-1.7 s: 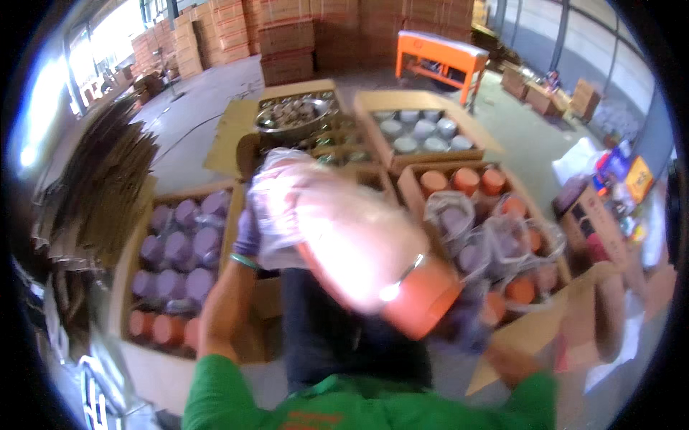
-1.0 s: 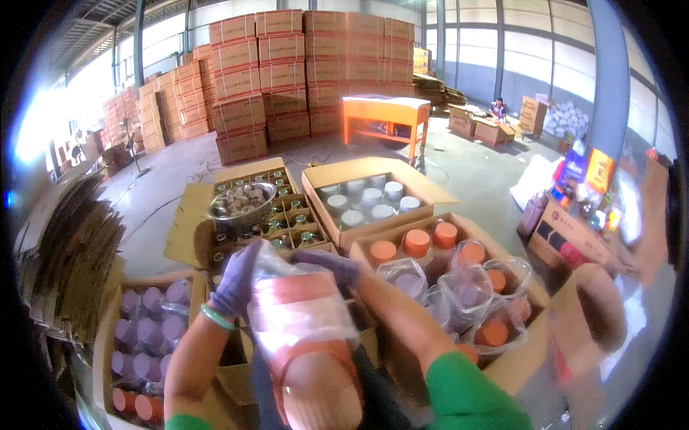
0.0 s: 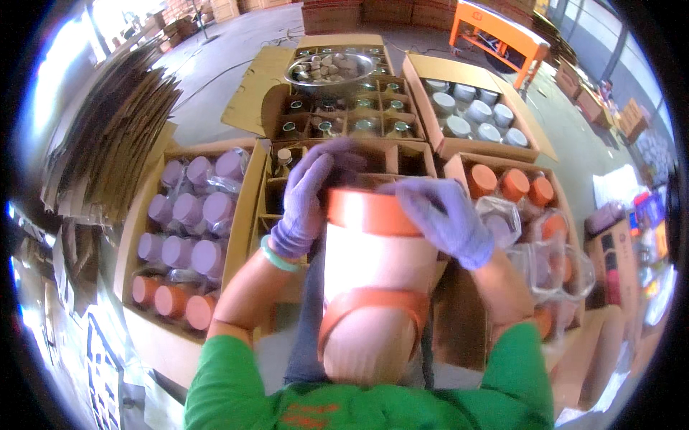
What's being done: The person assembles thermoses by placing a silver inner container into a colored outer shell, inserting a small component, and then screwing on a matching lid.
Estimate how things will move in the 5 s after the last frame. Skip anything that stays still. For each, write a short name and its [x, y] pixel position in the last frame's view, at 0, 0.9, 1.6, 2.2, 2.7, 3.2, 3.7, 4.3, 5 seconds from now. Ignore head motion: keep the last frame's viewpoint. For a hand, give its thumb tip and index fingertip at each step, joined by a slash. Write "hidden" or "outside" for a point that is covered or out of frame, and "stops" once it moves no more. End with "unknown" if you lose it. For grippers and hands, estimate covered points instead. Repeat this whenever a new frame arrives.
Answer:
pink thermos shell with orange handle: [375, 296] [377, 277] [377, 277] [377, 277] [377, 277] [372, 292] [351, 282] [368, 272] [368, 272]
orange threaded thermos base cap: [374, 211] [407, 204] [397, 165] [397, 165] [404, 181] [410, 194] [414, 205] [390, 128] [396, 128]
silver glass thermos liner: [283, 166] hidden hidden [288, 168] [329, 85] [374, 149] [357, 212] [375, 219] [375, 219]
left hand: [337, 165]/[362, 151] [307, 161]/[295, 137] [295, 175]/[294, 152] [292, 171]/[283, 154] [323, 99]/[324, 61] [329, 210]/[307, 139] [331, 215]/[348, 199] [368, 123]/[386, 140] [382, 148]/[394, 105]
right hand: [402, 203]/[392, 187] [441, 193]/[425, 190] [435, 148]/[421, 141] [388, 123]/[358, 140] [379, 107]/[333, 131] [436, 139]/[390, 141] [442, 207]/[434, 202] [403, 167]/[427, 142] [422, 117]/[415, 88]

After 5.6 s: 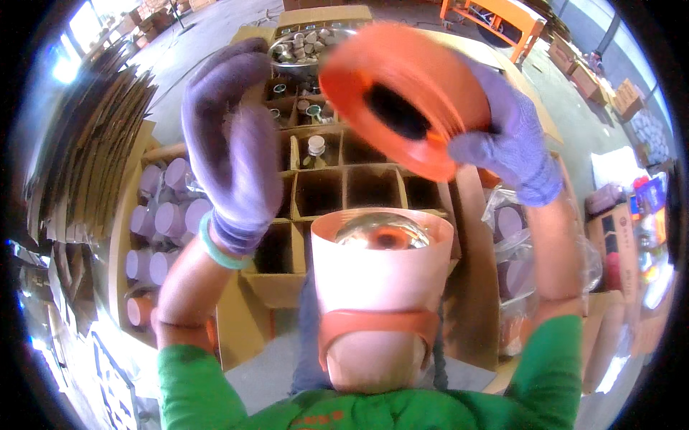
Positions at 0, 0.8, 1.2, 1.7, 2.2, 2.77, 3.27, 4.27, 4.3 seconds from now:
orange threaded thermos base cap: [405, 102] [384, 220] [403, 216] [380, 204] [392, 220] [388, 216] [391, 226] [388, 219] [389, 219]
left hand: [287, 113]/[285, 71] [311, 172]/[357, 193] [360, 177]/[387, 166] [304, 143]/[360, 169] [324, 180]/[359, 192] [288, 154]/[344, 168] [322, 169]/[368, 195] [292, 172]/[352, 178] [294, 175]/[353, 182]
right hand: [448, 160]/[439, 68] [448, 179]/[389, 181] [444, 171]/[399, 176] [405, 185]/[393, 174] [439, 173]/[394, 191] [453, 187]/[424, 158] [431, 206]/[406, 201] [474, 178]/[407, 185] [464, 179]/[407, 187]

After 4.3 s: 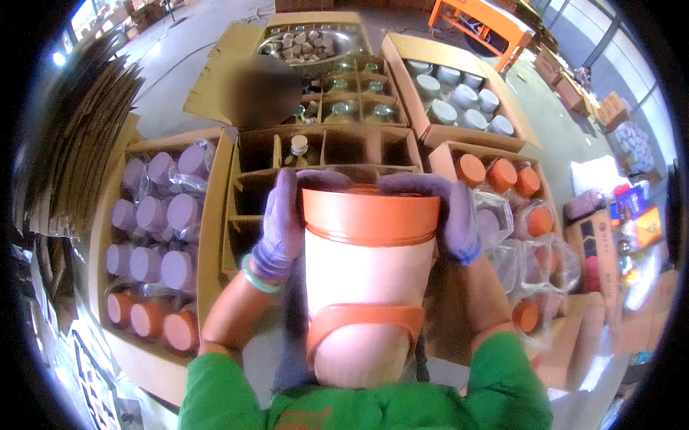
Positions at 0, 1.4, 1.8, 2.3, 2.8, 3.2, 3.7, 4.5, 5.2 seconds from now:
pink thermos shell with orange handle: [366, 301] [372, 308] [366, 302] [380, 292] [375, 297] [371, 296] [374, 304] [380, 316] [409, 314]
orange threaded thermos base cap: [371, 216] [384, 208] [385, 200] [378, 208] [374, 192] [373, 211] [377, 219] [369, 239] [408, 242]
left hand: [282, 170]/[337, 180] [318, 179]/[355, 202] [309, 181]/[313, 159] [289, 137]/[350, 167] [307, 144]/[348, 163] [334, 165]/[350, 189] [354, 197]/[349, 197] [318, 185]/[344, 207] [385, 195]/[387, 204]
right hand: [444, 178]/[389, 186] [401, 203]/[382, 178] [409, 190]/[392, 183] [440, 217]/[408, 177] [432, 194]/[397, 171] [433, 221]/[403, 190] [441, 234]/[409, 205] [422, 225]/[398, 213] [457, 210]/[409, 206]

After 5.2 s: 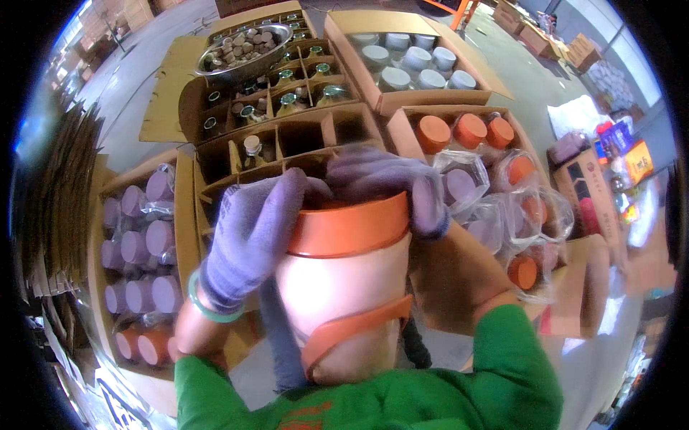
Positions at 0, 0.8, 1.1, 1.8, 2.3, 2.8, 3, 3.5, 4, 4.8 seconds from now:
pink thermos shell with orange handle: [347, 306] [332, 297] [339, 296] [311, 301] [318, 288] [326, 287] [313, 288] [302, 271] [317, 263] [292, 392]
orange threaded thermos base cap: [344, 226] [318, 219] [340, 208] [302, 213] [308, 207] [310, 205] [291, 212] [292, 203] [303, 203] [286, 300]
left hand: [297, 184]/[317, 189] [245, 177]/[289, 187] [313, 185]/[330, 165] [289, 163]/[322, 151] [242, 161]/[297, 161] [224, 164]/[279, 176] [220, 181]/[272, 195] [213, 179]/[272, 171] [211, 170]/[288, 173] [204, 244]/[239, 265]
right hand: [394, 180]/[347, 185] [367, 174]/[328, 183] [358, 163]/[324, 173] [323, 203]/[291, 172] [336, 212]/[304, 173] [344, 227]/[305, 179] [331, 213]/[301, 183] [345, 211]/[304, 183] [369, 186]/[307, 176] [320, 271]/[272, 271]

